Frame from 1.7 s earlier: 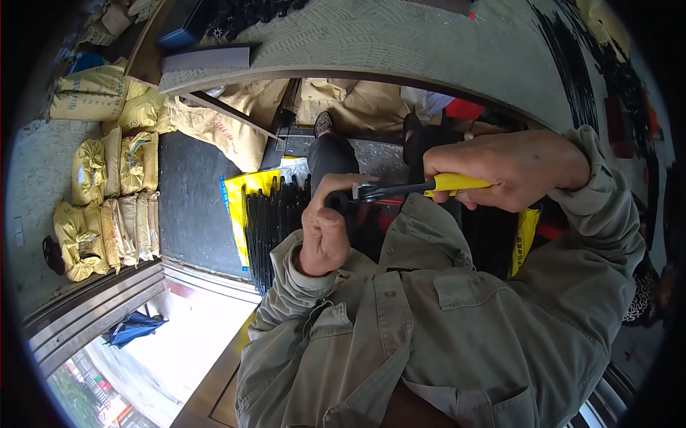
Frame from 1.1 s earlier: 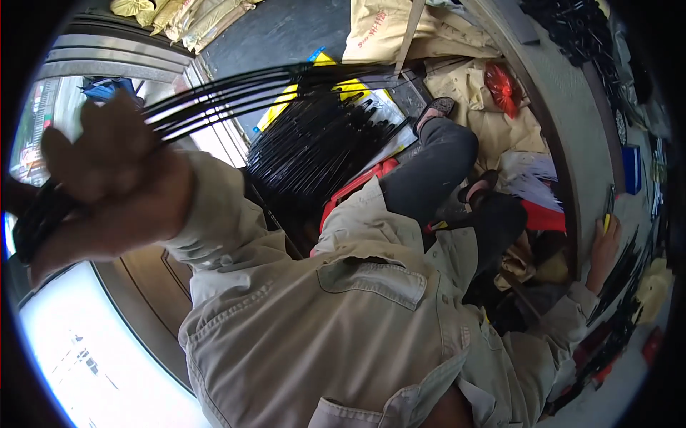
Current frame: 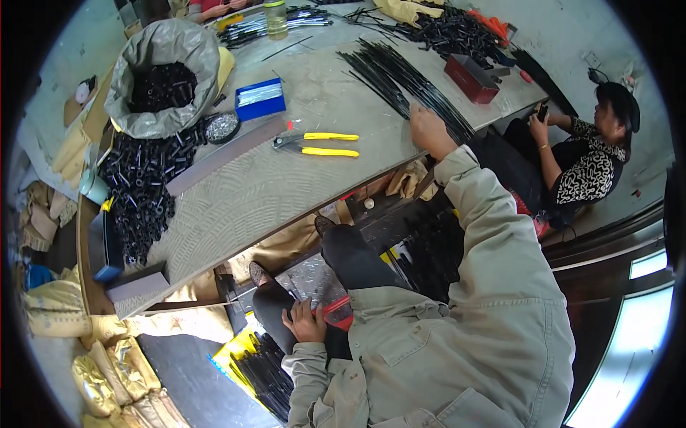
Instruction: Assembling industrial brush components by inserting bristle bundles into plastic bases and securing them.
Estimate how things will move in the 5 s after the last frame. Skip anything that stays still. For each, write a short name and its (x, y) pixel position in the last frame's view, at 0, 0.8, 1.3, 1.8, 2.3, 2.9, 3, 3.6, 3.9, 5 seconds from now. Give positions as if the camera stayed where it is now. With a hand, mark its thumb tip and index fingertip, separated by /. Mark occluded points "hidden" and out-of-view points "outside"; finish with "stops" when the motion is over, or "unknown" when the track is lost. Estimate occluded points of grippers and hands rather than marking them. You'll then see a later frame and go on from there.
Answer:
bundle of thin black ribs: (394, 91) (401, 9) (375, 23) (293, 50) (206, 177) (209, 177) (211, 175) (210, 189) (178, 202) (203, 253)
single thin black rib: hidden hidden hidden hidden hidden hidden hidden (307, 256) (425, 124) (415, 109)
left hand: (320, 308)/(310, 299) (323, 306)/(317, 302) (322, 304)/(318, 303) (303, 131)/(293, 120) (177, 141)/(200, 116) (205, 182)/(220, 147) (203, 174)/(218, 140) (206, 169)/(209, 145) (194, 184)/(185, 150) (198, 241)/(198, 224)
right hand: (415, 122)/(417, 107) (402, 30)/(411, 38) (368, 43)/(378, 42) (293, 79)/(298, 75) (267, 264)/(252, 242) (245, 199)/(240, 199) (247, 208)/(245, 206) (266, 135)/(275, 148) (388, 53)/(395, 64) (277, 305)/(267, 313)

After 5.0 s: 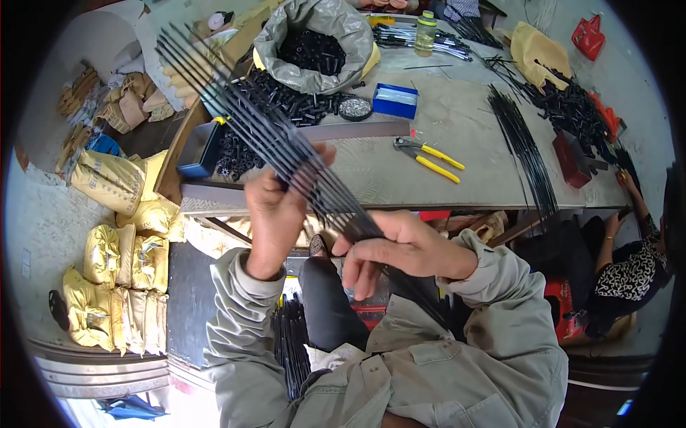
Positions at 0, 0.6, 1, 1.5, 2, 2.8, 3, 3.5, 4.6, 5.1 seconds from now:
bundle of thin black ribs: (316, 187) (319, 192) (330, 201) (339, 191) (340, 197) stops
thin silver wire: hidden hidden hidden hidden (395, 94) (354, 123) (352, 123) (353, 122) (348, 121) (343, 117)
left hand: (317, 177)/(322, 166) (315, 142)/(331, 120) (345, 231)/(348, 178) (337, 208)/(353, 176) (341, 210)/(349, 167) (332, 199)/(346, 171) (352, 208)/(350, 170) (354, 217)/(350, 172) (352, 215)/(351, 170) (354, 211)/(350, 165)
right hand: (360, 249)/(344, 254) (339, 238)/(329, 237) (339, 243)/(335, 238) (390, 141)/(384, 138) (402, 94)/(401, 93) (365, 122)/(361, 121) (364, 122)/(361, 121) (365, 121)/(361, 121) (360, 116)/(359, 115) (371, 101)/(370, 99)

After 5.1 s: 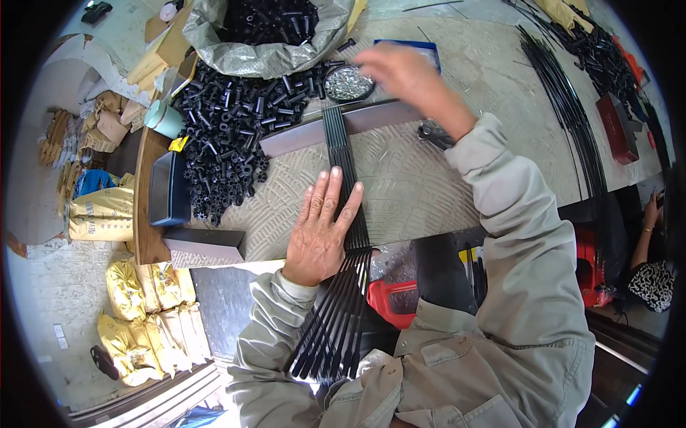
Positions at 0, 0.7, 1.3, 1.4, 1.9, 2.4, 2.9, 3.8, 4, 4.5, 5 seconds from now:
bundle of thin black ribs: (355, 235) (353, 243) (355, 243) (355, 243) (356, 244) (357, 242) (357, 242) (356, 234) (356, 229) (359, 223) (345, 273)
thin silver wire: hidden (342, 93) (343, 110) (343, 111) (341, 111) (341, 112) (337, 114) (333, 108) hidden hidden hidden
thin silver wire: hidden hidden hidden hidden hidden hidden hidden hidden hidden (401, 45) (444, 234)
left hand: (376, 244)/(359, 183) (380, 266)/(360, 200) unknown
right hand: (371, 69)/(369, 66) (367, 84)/(360, 82) (367, 103)/(358, 105) (367, 103)/(358, 105) (366, 101)/(356, 103) (362, 101)/(356, 104) (359, 101)/(357, 104) (380, 67)/(374, 66) (405, 55)/(404, 52) (411, 54)/(408, 53) (468, 226)/(455, 203)

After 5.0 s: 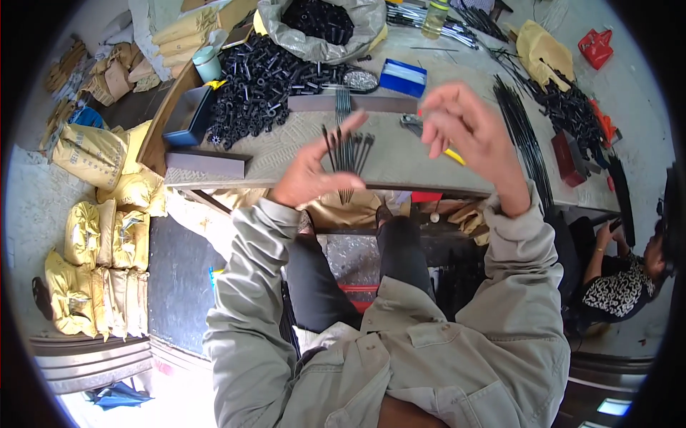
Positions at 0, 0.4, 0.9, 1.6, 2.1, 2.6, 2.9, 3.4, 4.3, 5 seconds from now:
bundle of thin black ribs: (345, 171) (355, 173) (354, 171) (351, 172) (347, 160) (397, 228) (341, 219) (355, 247) (351, 282) (334, 262)
thin silver wire: (420, 118) (383, 135) (378, 136) (356, 142) hidden hidden hidden hidden hidden hidden
left hand: (367, 182)/(365, 122) (369, 146)/(379, 127) (372, 144)/(380, 124) (370, 174)/(367, 141) (357, 195)/(363, 160) (337, 218)/(307, 188) (340, 248)/(338, 226) (375, 283)/(367, 273) (345, 236)/(354, 237) (335, 221)/(344, 224)
right hand: (433, 109)/(426, 102) (409, 143)/(402, 134) (411, 139)/(401, 130) (389, 143)/(376, 118) (395, 219)/(399, 202) (536, 306)/(533, 284) (375, 304)/(366, 299) (361, 290)/(359, 288) (336, 72)/(327, 63) (333, 41)/(325, 31)

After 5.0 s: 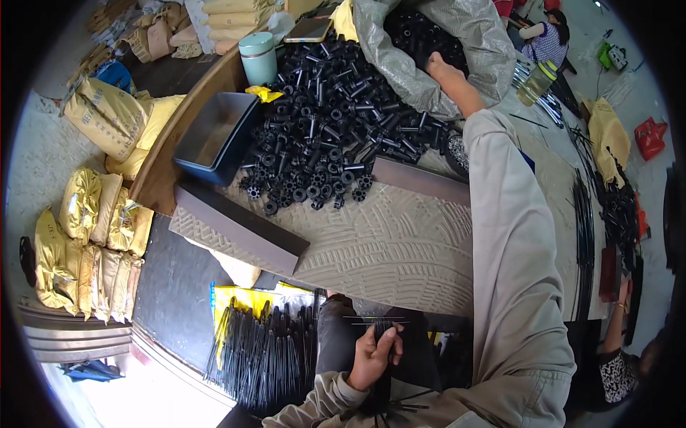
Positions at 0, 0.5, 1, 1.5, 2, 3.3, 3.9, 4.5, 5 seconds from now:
bundle of thin black ribs: (379, 374) (382, 388) (392, 412) (390, 409) (388, 405) (422, 426) outside outside (425, 427)
thin silver wire: hidden hidden hidden hidden hidden (438, 373) (433, 397) (434, 392) (425, 390)
thin silver wire: hidden hidden hidden hidden hidden (437, 379) (437, 400) (441, 393) (433, 390)
handful of black plastic sleeves: (434, 56) (411, 189) (408, 204) stops
long black plastic hub: hidden hidden (449, 168) (429, 227) hidden (478, 344) (452, 362) (452, 369) (481, 367)
notched black plastic hub: hidden hidden hidden hidden (358, 148) (443, 374) (430, 391) (433, 399) (418, 385)
left hand: (392, 330)/(398, 330) (394, 341)/(401, 339) (407, 363)/(413, 360) unknown
right hand: (428, 75)/(421, 58) (387, 156)/(399, 137) (429, 176)/(438, 149) (420, 235)/(426, 222) (357, 160)/(357, 149) (452, 367)/(443, 355) (429, 389)/(431, 373) (430, 401)/(432, 380) (480, 354)/(465, 357)

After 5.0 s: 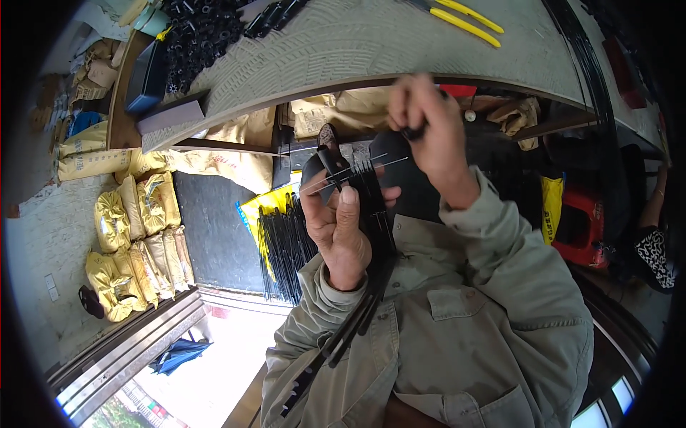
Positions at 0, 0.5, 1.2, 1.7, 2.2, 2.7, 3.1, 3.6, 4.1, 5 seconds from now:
bundle of thin black ribs: (377, 235) (377, 233) (374, 229) (371, 238) (372, 243) (373, 253) (376, 243) (365, 250) (361, 247) (355, 246)
thin silver wire: (348, 172) (342, 169) (340, 166) (345, 168) (351, 166) (343, 175) (344, 169) (376, 171) (346, 172) (322, 176)
thin silver wire: (362, 173) (352, 171) (350, 169) (351, 174) (354, 170) (348, 180) hidden hidden hidden hidden
long black plastic hub: (418, 126) (420, 161) (414, 162) (389, 176) (382, 191) (373, 205) (399, 167) (333, 127) (325, 117) (306, 134)
notched black plastic hub: (332, 166) (329, 164) (325, 163) (323, 169) (318, 171) (312, 175) (326, 168) (354, 166) (343, 162) (326, 168)
left hand: (348, 190)/(334, 169) (347, 187)/(325, 170) (342, 185)/(325, 169) (331, 195)/(312, 178) (323, 196)/(314, 180) (313, 197)/(316, 178) (320, 188)/(322, 169) (355, 189)/(353, 173) (352, 184)/(345, 166) (340, 185)/(333, 164)
right hand: (394, 101)/(385, 116) (384, 148)/(375, 143) (375, 157)/(366, 154) (349, 199)/(349, 186) (345, 198)/(347, 187) (342, 199)/(346, 190) (371, 160)/(364, 157) (321, 156)/(305, 126) (334, 148)/(298, 108) (317, 168)/(279, 118)

